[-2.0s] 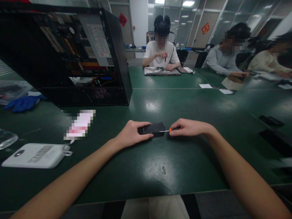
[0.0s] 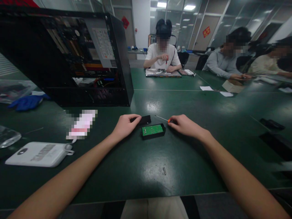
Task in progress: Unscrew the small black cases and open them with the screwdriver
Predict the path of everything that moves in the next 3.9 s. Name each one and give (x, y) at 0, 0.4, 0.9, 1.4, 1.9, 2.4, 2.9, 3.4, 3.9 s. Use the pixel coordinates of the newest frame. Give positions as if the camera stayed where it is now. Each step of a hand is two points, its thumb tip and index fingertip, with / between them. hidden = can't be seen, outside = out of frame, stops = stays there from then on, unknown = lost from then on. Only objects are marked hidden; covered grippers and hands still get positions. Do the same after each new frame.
orange and black screwdriver: (169, 121) (166, 124) (165, 128) (165, 128) (165, 128) (165, 128) (152, 127) (143, 120) (143, 120)
black case with green circuit board: (153, 131) (153, 131) (153, 131) (154, 129) (235, 107) (243, 115) (252, 123) stops
black case lid: (143, 120) (144, 124) (144, 123) (141, 124) (145, 125) (152, 128) (154, 144) (241, 103) (253, 116)
left hand: (142, 117)/(143, 119) (140, 121)/(142, 121) (140, 123)/(140, 123) (139, 121)/(139, 123) (142, 122)/(142, 123) (147, 125)/(148, 126) (155, 145)/(157, 142) (141, 124)/(145, 120) (141, 123)/(145, 119)
right hand: (168, 124)/(168, 124) (167, 127)/(166, 124) (158, 128)/(156, 120) (153, 134)/(153, 124) (231, 109)/(237, 108) (239, 112)/(243, 109) (154, 141)/(150, 152) (241, 108)/(240, 105) (248, 117)/(251, 115)

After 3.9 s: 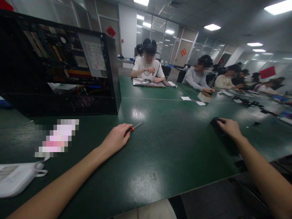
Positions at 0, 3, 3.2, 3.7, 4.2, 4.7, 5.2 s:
orange and black screwdriver: (132, 129) (132, 130) (131, 129) (134, 123) (136, 123) (135, 124) (139, 128)
black case with green circuit board: (234, 143) (234, 143) (234, 143) (236, 143) (170, 141) (141, 137) (144, 144)
black case lid: (235, 140) (235, 140) (235, 140) (237, 139) (170, 136) (141, 133) (144, 141)
left hand: (130, 132)/(134, 128) (131, 133)/(134, 129) (132, 133)/(134, 128) (131, 130)/(135, 127) (133, 129)/(138, 128) (134, 126)/(137, 118) (135, 128)/(141, 120)
right hand: (216, 122)/(219, 120) (224, 125)/(219, 121) (224, 125)/(224, 122) (236, 143)/(244, 143) (175, 144)/(177, 138) (140, 142)/(132, 135) (146, 136)/(135, 135)

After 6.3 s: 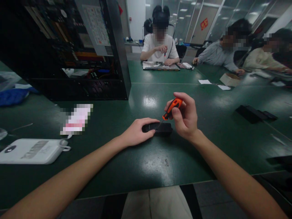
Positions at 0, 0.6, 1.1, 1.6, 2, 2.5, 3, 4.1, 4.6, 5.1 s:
orange and black screwdriver: (166, 116) (166, 116) (166, 115) (161, 113) (158, 114) (162, 109) (159, 112) (159, 111) (163, 113) (164, 111)
left hand: (155, 130)/(160, 122) (155, 131)/(160, 122) (155, 131)/(161, 122) (155, 130)/(160, 122) (155, 131)/(160, 123) (155, 131)/(161, 122) (158, 126)/(162, 125) (165, 132)/(164, 124) stops
right hand: (173, 110)/(174, 95) (173, 112)/(173, 95) (171, 109)/(172, 96) (158, 114)/(149, 113) (159, 116)/(154, 119) (160, 113)/(161, 116) (160, 110)/(159, 113) (159, 114)/(155, 117) (164, 114)/(160, 116) (166, 109)/(165, 116)

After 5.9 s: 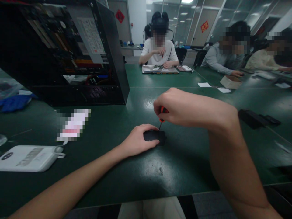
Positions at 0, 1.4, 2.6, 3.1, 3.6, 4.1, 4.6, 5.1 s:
orange and black screwdriver: (162, 117) (160, 122) (171, 123) (183, 129) (183, 129) (183, 129) (181, 128) (182, 126)
left hand: (158, 142)/(160, 132) (158, 141)/(160, 131) (154, 145)/(158, 134) (160, 145)/(161, 134) stops
right hand: (162, 114)/(162, 119) (159, 117)/(153, 119) (174, 127)/(169, 127) (185, 132)/(179, 130) (185, 132)/(178, 130) (183, 134)/(177, 132) (180, 133)/(175, 131) (181, 130)/(177, 129)

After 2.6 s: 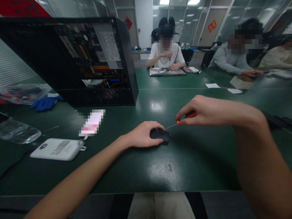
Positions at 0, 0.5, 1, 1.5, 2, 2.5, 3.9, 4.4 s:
orange and black screwdriver: (180, 122) (191, 128) (191, 128) (191, 128) (189, 127) (190, 125) (177, 128) (174, 128)
right hand: (183, 125)/(178, 126) (193, 131)/(187, 129) (193, 131)/(186, 129) (191, 132)/(186, 131) (189, 131)/(183, 130) (190, 129)/(185, 128) (175, 133)/(176, 133) (171, 132)/(172, 132)

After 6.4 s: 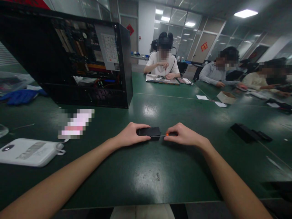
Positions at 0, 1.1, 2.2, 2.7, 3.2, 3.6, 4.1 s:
orange and black screwdriver: (167, 134) (163, 136) (163, 136) (164, 136) (165, 124) (161, 127) (155, 123)
black case lid: (149, 131) (149, 130) (151, 130) (150, 125) (142, 125) (143, 126) (144, 127)
left hand: (150, 139)/(152, 129) (149, 140)/(152, 127) (151, 138)/(153, 127) (150, 130)/(151, 122) (141, 121)/(142, 120) (139, 123)/(141, 123) (139, 125)/(140, 126)
right hand: (164, 140)/(167, 140) (159, 141)/(165, 140) (160, 140)/(165, 141) (161, 140)/(167, 140) (165, 127)/(165, 125) (164, 129)/(161, 127) (151, 141)/(147, 127)

